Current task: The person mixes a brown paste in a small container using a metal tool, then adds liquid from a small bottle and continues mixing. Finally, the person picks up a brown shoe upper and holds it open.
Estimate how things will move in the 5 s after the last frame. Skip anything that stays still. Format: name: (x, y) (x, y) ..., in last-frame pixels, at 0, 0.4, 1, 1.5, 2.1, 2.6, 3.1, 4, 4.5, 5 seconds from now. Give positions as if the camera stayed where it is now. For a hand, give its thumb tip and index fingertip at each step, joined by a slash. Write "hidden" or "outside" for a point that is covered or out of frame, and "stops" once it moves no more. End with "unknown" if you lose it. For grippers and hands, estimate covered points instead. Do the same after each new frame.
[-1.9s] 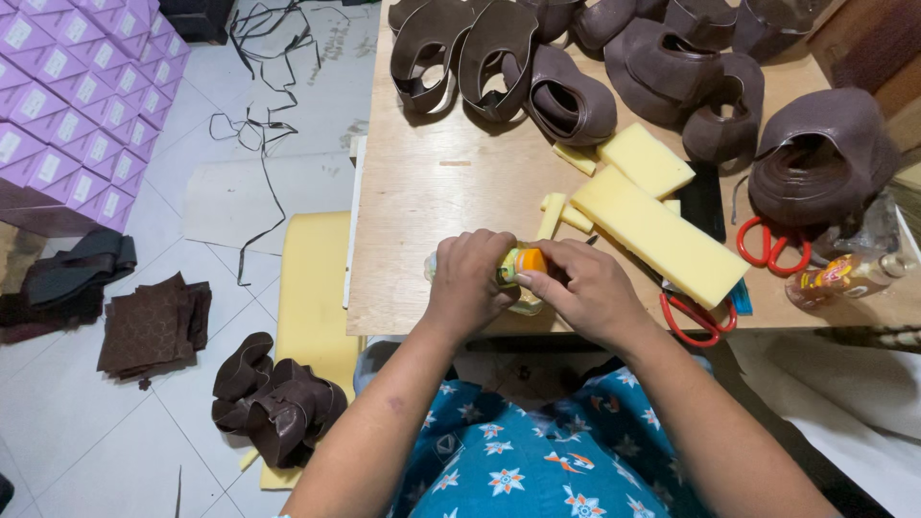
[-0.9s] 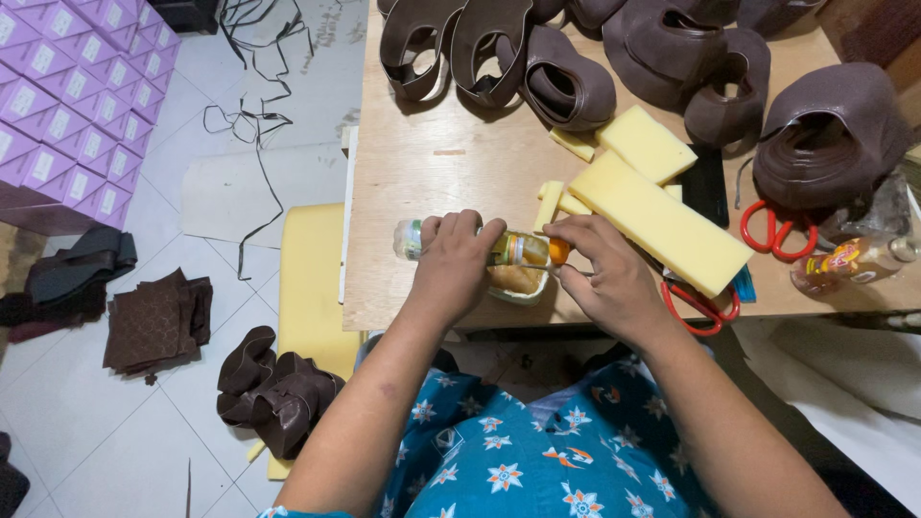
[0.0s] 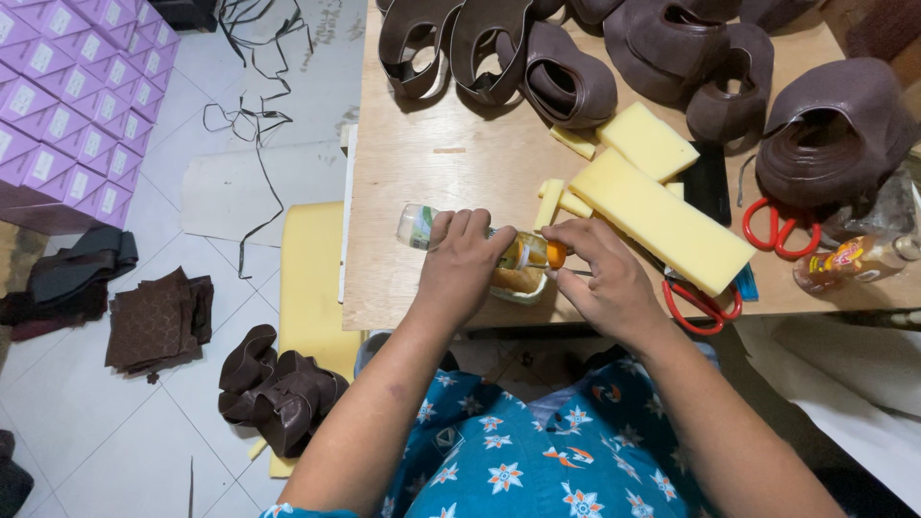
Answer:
small clear plastic bottle: (475, 239) (473, 240) (474, 238) (477, 216) (492, 219) (474, 222) (464, 239) (483, 259) (493, 259) (502, 253)
orange bottle cap: (555, 253) (555, 253) (553, 254) (555, 253) (572, 242) (582, 239) (582, 243) (545, 257) (535, 261) (522, 259)
left hand: (490, 255)/(507, 239) (486, 254)/(503, 237) (497, 255)/(508, 243) (515, 249)/(512, 240) (532, 273)/(529, 243) (513, 265)/(518, 242) (486, 262)/(504, 235) (512, 280)/(533, 232) (517, 288)/(523, 230) (524, 277)/(514, 226)
right hand: (557, 275)/(545, 233) (555, 274)/(545, 231) (551, 274)/(544, 230) (554, 276)/(548, 231) (562, 264)/(573, 220) (569, 260)/(583, 217) (567, 263)/(584, 219) (542, 279)/(547, 243) (529, 292)/(532, 234) (510, 294)/(534, 228)

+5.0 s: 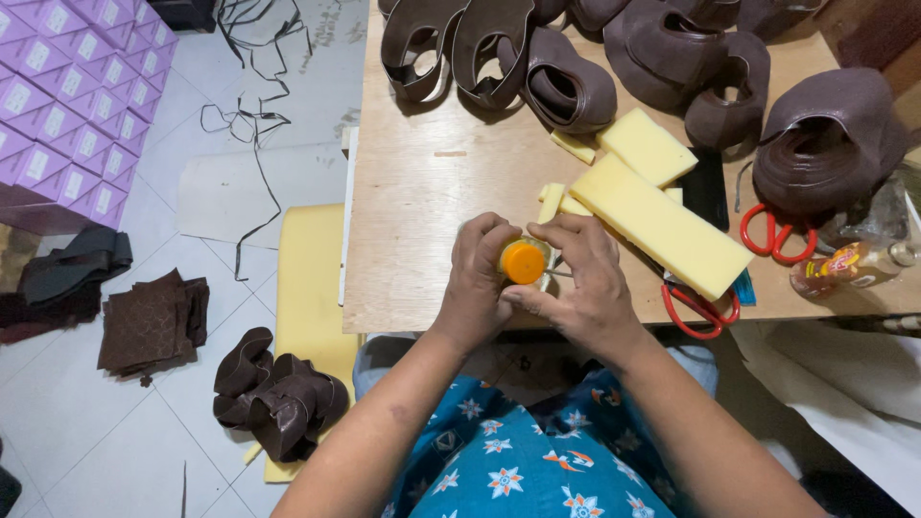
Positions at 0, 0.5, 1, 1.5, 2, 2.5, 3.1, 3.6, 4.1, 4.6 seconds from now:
small clear plastic bottle: (504, 256) (497, 245) (505, 250) (502, 253) (475, 234) (440, 176) (440, 193) (446, 197) stops
orange bottle cap: (524, 262) (516, 267) (518, 263) (517, 254) (476, 208) (434, 150) (431, 169) (439, 166) stops
thin metal stirring tool: (560, 273) (560, 273) (560, 273) (560, 273) (560, 273) (560, 273) (566, 271) (558, 276) (570, 296) (570, 290)
left hand: (525, 280)/(517, 229) (530, 278)/(513, 231) (534, 274)/(510, 230) (508, 287)/(506, 227) (507, 233)/(468, 190) (471, 176)/(424, 143) (473, 192)/(416, 159) (481, 301)/(444, 251) (542, 314)/(481, 258) (530, 325)/(486, 257)
right hand: (511, 297)/(536, 231) (505, 299)/(520, 240) (497, 287)/(532, 248) (504, 281)/(525, 234) (520, 276)/(548, 222) (582, 281)/(602, 249) (565, 289)/(586, 256) (551, 291)/(552, 275) (560, 295)/(547, 289) (565, 296)/(557, 291)

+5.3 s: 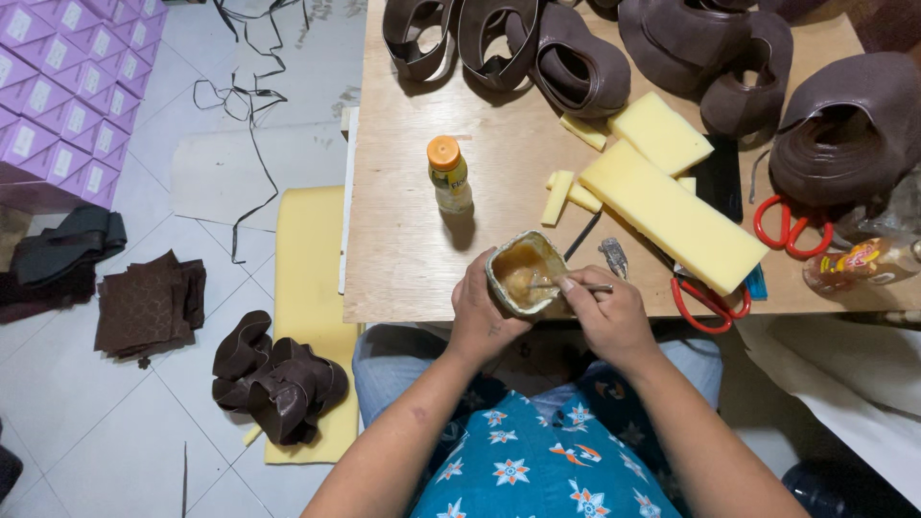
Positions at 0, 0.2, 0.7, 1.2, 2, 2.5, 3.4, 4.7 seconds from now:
right hand: (568, 284)/(559, 283) (570, 279)/(567, 274) (564, 285)/(563, 284) (563, 285)/(564, 285) (551, 293)/(543, 289) (565, 292)/(562, 288) (567, 289)/(569, 290) (575, 292)/(571, 297)

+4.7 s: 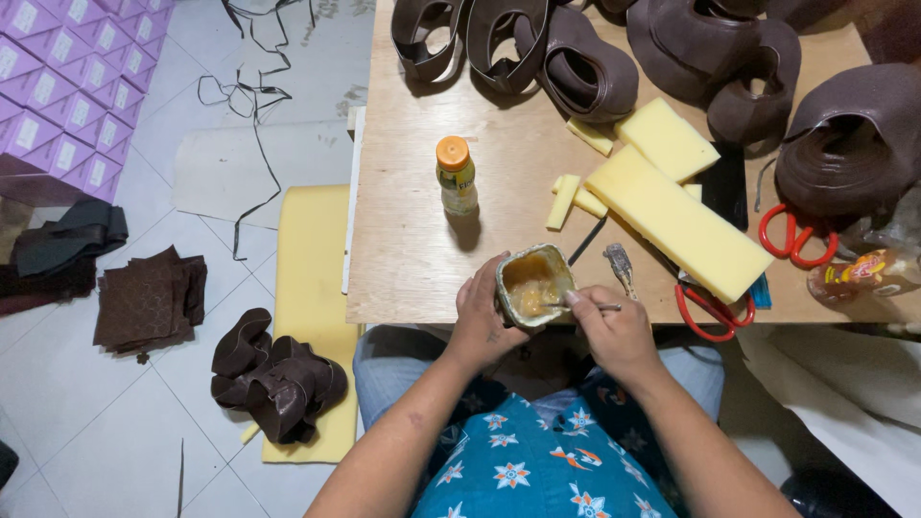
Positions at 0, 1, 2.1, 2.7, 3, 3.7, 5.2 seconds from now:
thin metal stirring tool: (578, 305) (569, 307) (585, 279) (571, 291) (584, 297) (569, 290) (573, 319)
left hand: (536, 330)/(504, 255) (535, 327)/(504, 254) (513, 314)/(502, 238) (532, 312)/(487, 246) (524, 322)/(499, 243) (517, 328)/(501, 246) (520, 333)/(505, 253)
right hand: (578, 296)/(573, 302) (560, 303)/(551, 302) (587, 275)/(577, 274) (572, 296)/(566, 292) (576, 295)/(565, 297) (569, 294)/(565, 289) (565, 316)/(566, 320)

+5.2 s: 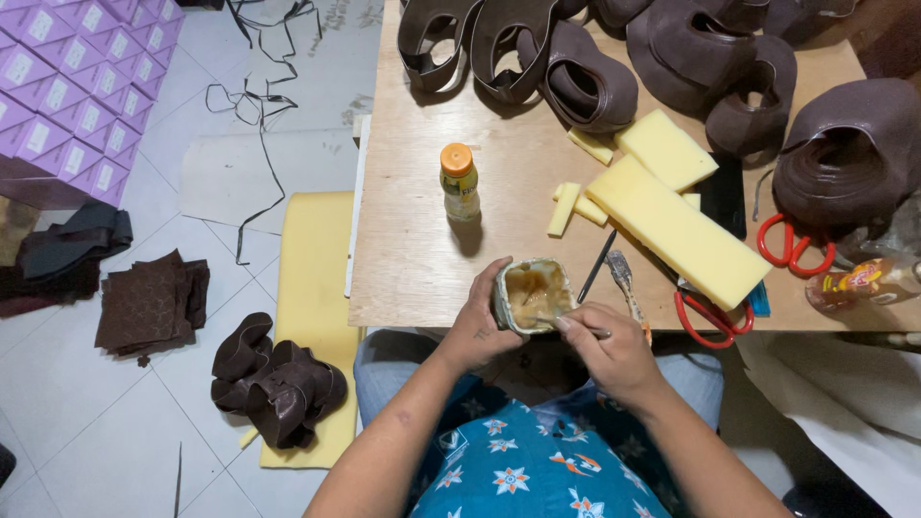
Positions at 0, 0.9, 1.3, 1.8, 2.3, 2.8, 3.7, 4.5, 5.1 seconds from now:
small square paste container: (534, 296) (531, 302) (527, 292) (523, 300) (510, 302) (507, 302) (518, 304) stops
thin metal stirring tool: (573, 325) (594, 324) (585, 326) (580, 312) (562, 304) (548, 322) (589, 307) (588, 300) (582, 305)
left hand: (521, 339)/(507, 259) (510, 320)/(497, 253) (491, 279)/(512, 266) (485, 276)/(514, 267) (472, 273)/(506, 268) (473, 273)/(510, 271) stops
right hand: (566, 322)/(566, 327) (586, 320)/(572, 319) (580, 321)/(566, 315) (577, 311)/(568, 313) (565, 310)/(554, 305) (541, 321)/(530, 318) (582, 308)/(573, 312) (586, 300)/(568, 301) (578, 303)/(563, 307)

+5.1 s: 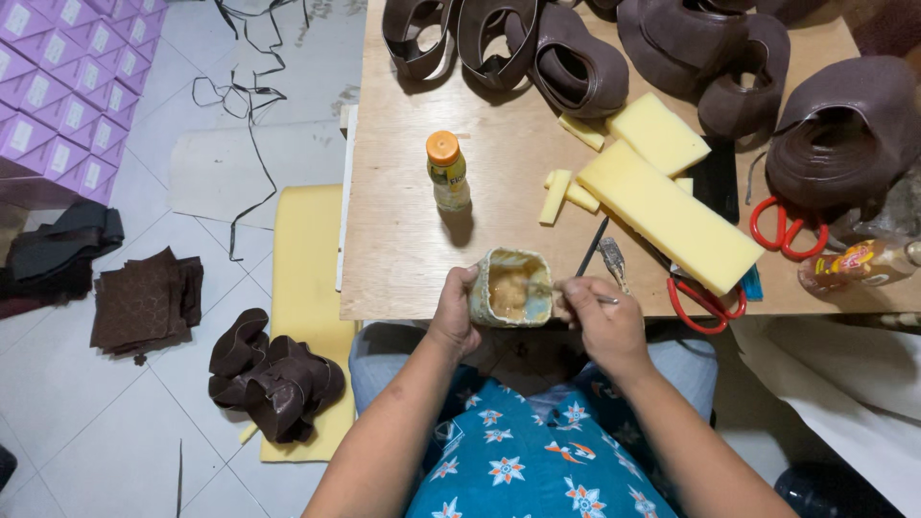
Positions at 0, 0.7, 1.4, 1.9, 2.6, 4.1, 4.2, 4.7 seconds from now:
thin metal stirring tool: (576, 294) (578, 311) (545, 307) (560, 295) (551, 302) (565, 310) (577, 304) (561, 315)
left hand: (473, 266)/(506, 256) (476, 268)/(511, 258) (473, 263)/(508, 260) (490, 269)/(503, 248) (525, 353)/(463, 273) (515, 326)/(496, 255) (515, 321)/(491, 252) (513, 328)/(498, 257)
right hand: (572, 292)/(557, 296) (571, 299)/(554, 309) (545, 306)/(535, 308) (557, 301)/(552, 298) (553, 307)/(551, 299) (568, 304)/(565, 305) (576, 300)/(562, 301) (564, 307)/(555, 312)

